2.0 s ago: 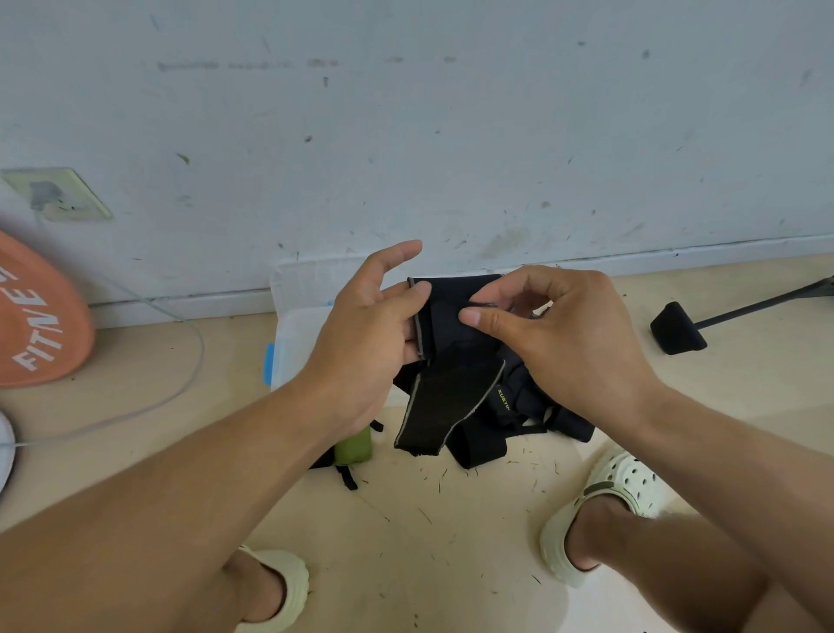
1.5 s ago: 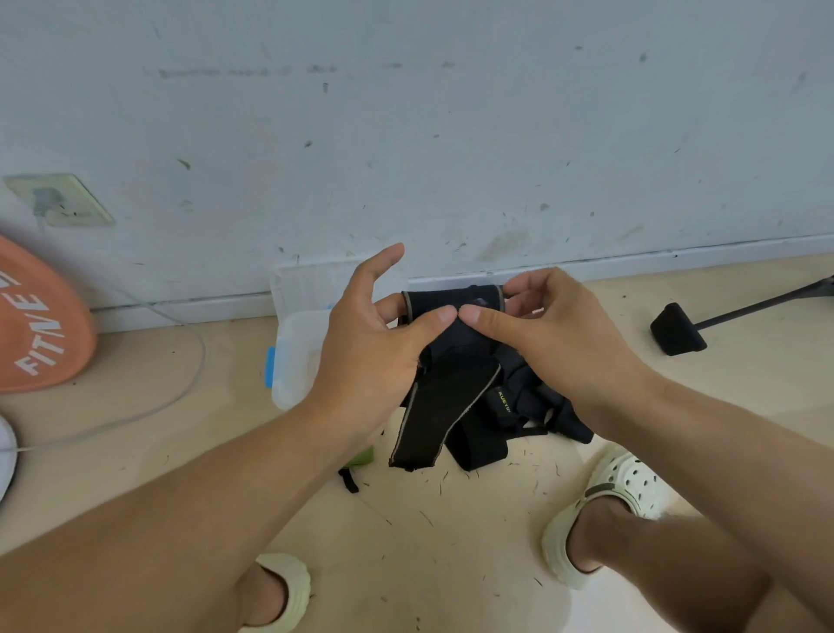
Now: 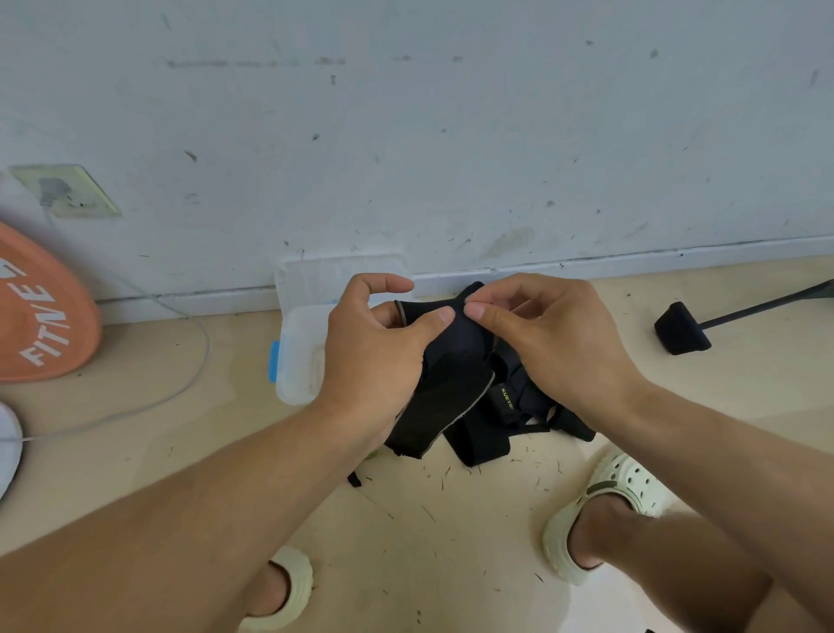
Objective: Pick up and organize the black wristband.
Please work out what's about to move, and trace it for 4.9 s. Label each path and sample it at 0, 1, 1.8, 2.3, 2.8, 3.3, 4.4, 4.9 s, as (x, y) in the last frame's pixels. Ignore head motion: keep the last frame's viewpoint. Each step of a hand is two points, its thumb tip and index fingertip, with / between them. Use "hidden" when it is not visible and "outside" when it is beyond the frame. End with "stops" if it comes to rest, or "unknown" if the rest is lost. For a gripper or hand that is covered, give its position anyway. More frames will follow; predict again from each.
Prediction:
black wrist wrap with grey edging: (447, 363) (430, 386) (479, 350) (485, 361) (494, 367) (480, 361) (473, 355) (466, 357)
left hand: (451, 311)/(415, 285) (461, 281)/(462, 279) (433, 281)/(433, 280) (465, 307)/(468, 306) (479, 305)/(458, 290) (482, 340)/(470, 322) (481, 314)/(473, 290) (466, 309)/(477, 291)
right hand: (472, 301)/(470, 304) (451, 399)/(442, 380) (497, 317)/(497, 338) (496, 321)/(500, 303) (490, 333)/(484, 328) (492, 320)/(468, 322) (493, 289)/(500, 277) (485, 288)/(486, 278)

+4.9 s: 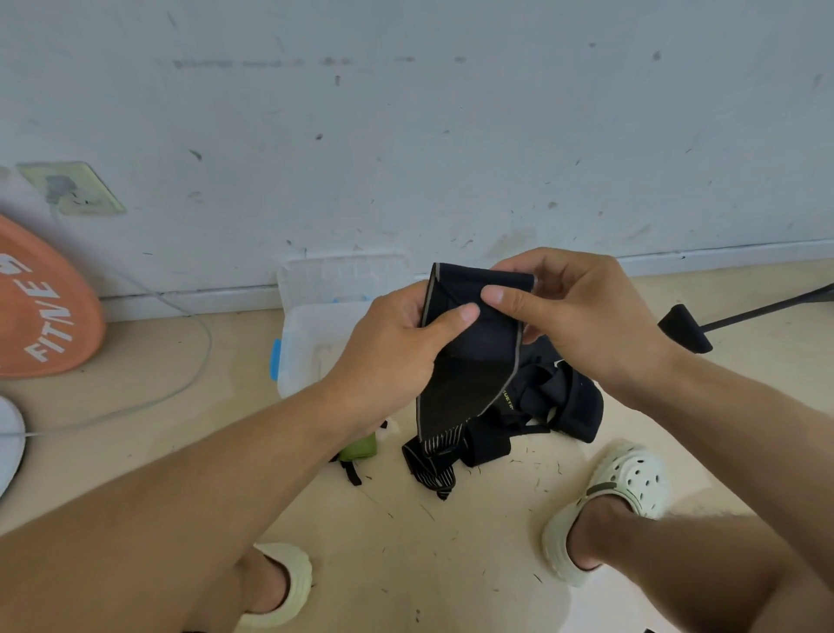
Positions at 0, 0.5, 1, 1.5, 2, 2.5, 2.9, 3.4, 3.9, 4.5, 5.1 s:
black wrist wrap with grey edging: (467, 355) (448, 355) (477, 354) (472, 361) (453, 357) (455, 353) (471, 355) (475, 359) (465, 360) stops
left hand: (467, 307)/(478, 290) (437, 283)/(464, 300) (459, 313)/(482, 327) (442, 305)/(475, 311) (421, 293)/(460, 295) (442, 287)/(465, 294) (470, 366)/(472, 306) (484, 297)/(490, 317) (487, 314)/(482, 303) (481, 326)/(467, 298) (479, 308)/(470, 297)
right hand: (486, 286)/(487, 277) (459, 368)/(462, 324) (508, 263)/(513, 281) (492, 291)/(497, 298) (470, 337)/(477, 339) (471, 324)/(475, 288) (486, 318)/(492, 293) (490, 315)/(503, 307) (504, 314)/(494, 298) (490, 336)/(485, 306) (487, 323)/(492, 303)

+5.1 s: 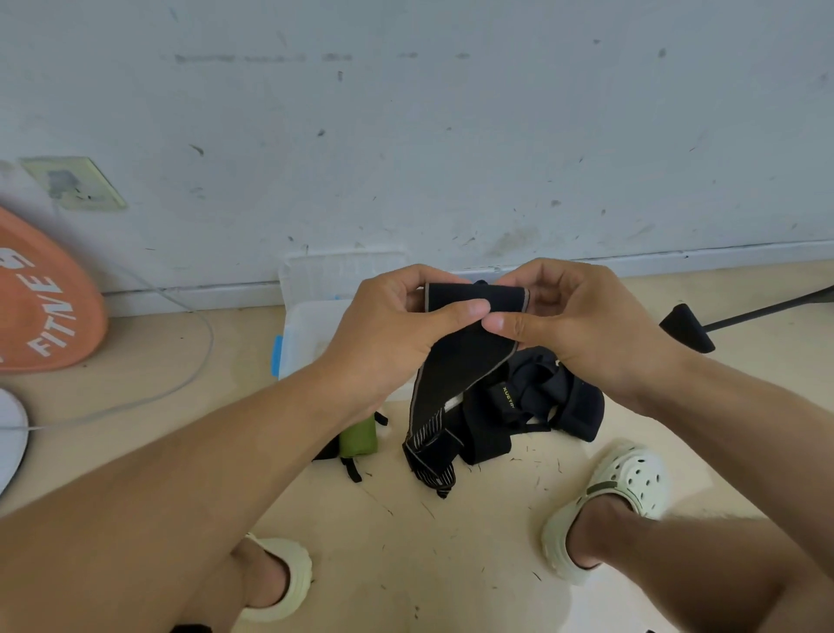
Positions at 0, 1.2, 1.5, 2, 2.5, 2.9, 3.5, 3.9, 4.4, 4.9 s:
black wrist wrap with grey edging: (463, 352) (466, 353) (466, 350) (470, 354) (467, 353) (469, 353) (472, 351) (480, 360) (475, 352) (451, 322)
left hand: (480, 305)/(471, 294) (463, 292)/(470, 287) (465, 312)/(468, 276) (476, 300)/(476, 298) (467, 319)/(466, 288) (472, 326)/(470, 296) (466, 303)/(474, 297) (477, 330)/(481, 296) (464, 279)/(472, 287) (448, 298)/(440, 249)
right hand: (488, 320)/(493, 300) (487, 316)/(497, 297) (490, 324)/(487, 287) (487, 312)/(498, 292) (493, 313)/(492, 286) (493, 322)/(489, 291) (496, 325)/(503, 298) (503, 335)/(499, 301) (482, 299)/(491, 271) (476, 274)/(469, 245)

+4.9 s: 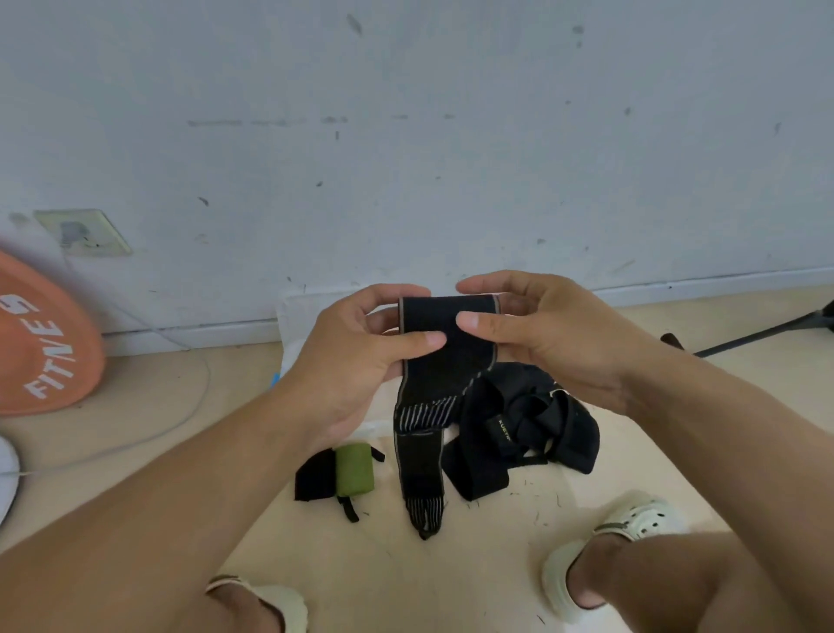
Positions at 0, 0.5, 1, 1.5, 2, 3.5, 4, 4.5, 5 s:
black wrist wrap with grey edging: (442, 365) (451, 376) (442, 369) (445, 373) (452, 383) (464, 363) (451, 371) (460, 365) (453, 372)
left hand: (438, 343)/(430, 298) (438, 333)/(434, 311) (439, 327)/(441, 322) (440, 352)/(430, 312) (443, 345)/(438, 331) (440, 315)/(459, 335) (436, 340)/(441, 320) (442, 361)/(451, 337) (433, 321)/(453, 329)
right hand: (463, 321)/(457, 293) (463, 327)/(458, 306) (474, 320)/(462, 307) (464, 336)/(453, 309) (465, 347)/(460, 318) (472, 345)/(477, 310) (467, 344)/(453, 317) (470, 351)/(466, 300) (462, 363)/(466, 317)

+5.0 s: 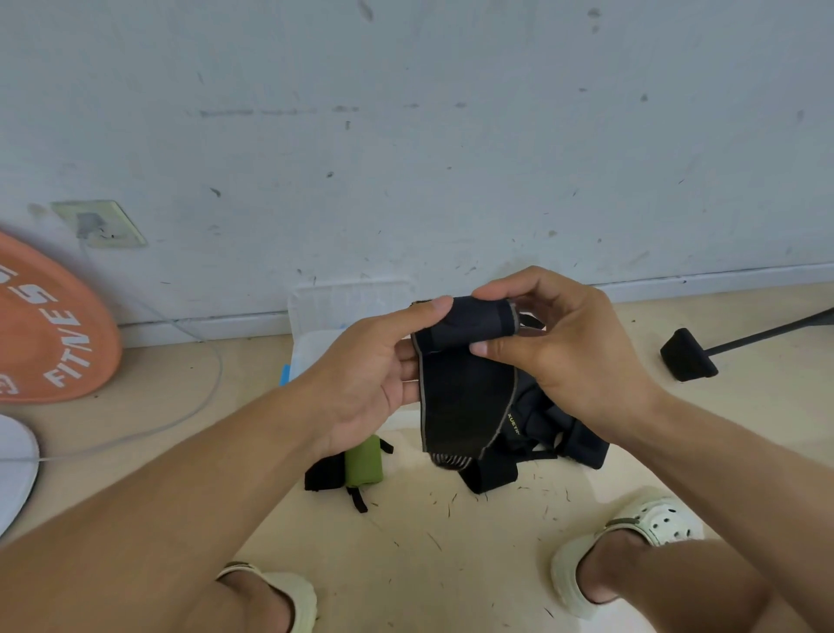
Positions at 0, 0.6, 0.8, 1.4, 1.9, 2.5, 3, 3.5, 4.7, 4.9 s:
black wrist wrap with grey edging: (465, 359) (463, 355) (463, 360) (457, 359) (441, 347) (461, 366) (459, 354) (449, 356) (467, 360) (467, 364)
left hand: (445, 307)/(465, 317) (451, 342)/(459, 318) (454, 329)/(465, 317) (447, 313)/(460, 314) (439, 308)/(435, 303) (468, 336)/(468, 328) (447, 301)/(471, 325) (453, 350)/(446, 303) (463, 332)/(457, 314) (447, 315)/(454, 318)
right hand: (474, 350)/(479, 303) (489, 351)/(468, 314) (490, 362)/(475, 315) (475, 352)/(461, 308) (456, 328)/(443, 300) (458, 384)/(466, 327) (456, 362)/(463, 307) (467, 339)/(454, 309) (477, 356)/(478, 303) (476, 361)/(474, 309)

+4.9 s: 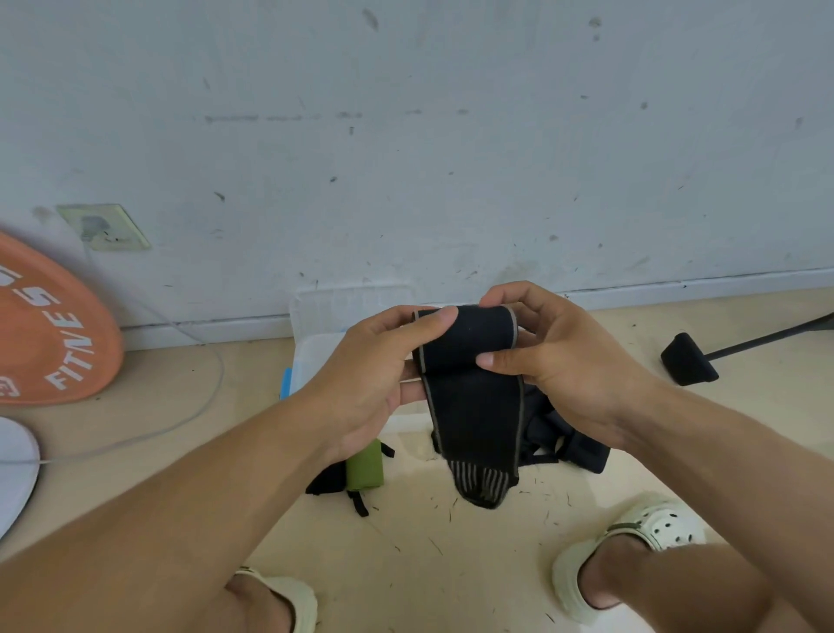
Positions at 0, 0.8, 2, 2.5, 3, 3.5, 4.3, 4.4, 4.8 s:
black wrist wrap with grey edging: (470, 368) (467, 363) (462, 358) (461, 350) (457, 340) (459, 338) (451, 351) (449, 350) (442, 363)
left hand: (451, 319)/(457, 322) (463, 350)/(452, 308) (450, 366)/(448, 313) (448, 327)/(446, 307) (445, 366)/(441, 300) (448, 322)/(454, 322) (450, 331)/(450, 338) (442, 328)/(446, 333) (436, 346)/(411, 318)
right hand: (480, 365)/(477, 314) (480, 335)/(475, 289) (485, 336)/(472, 315) (485, 352)/(478, 287) (477, 329)/(463, 316) (486, 363)/(476, 312) (470, 361)/(462, 299) (464, 360)/(462, 295) (445, 366)/(456, 311)

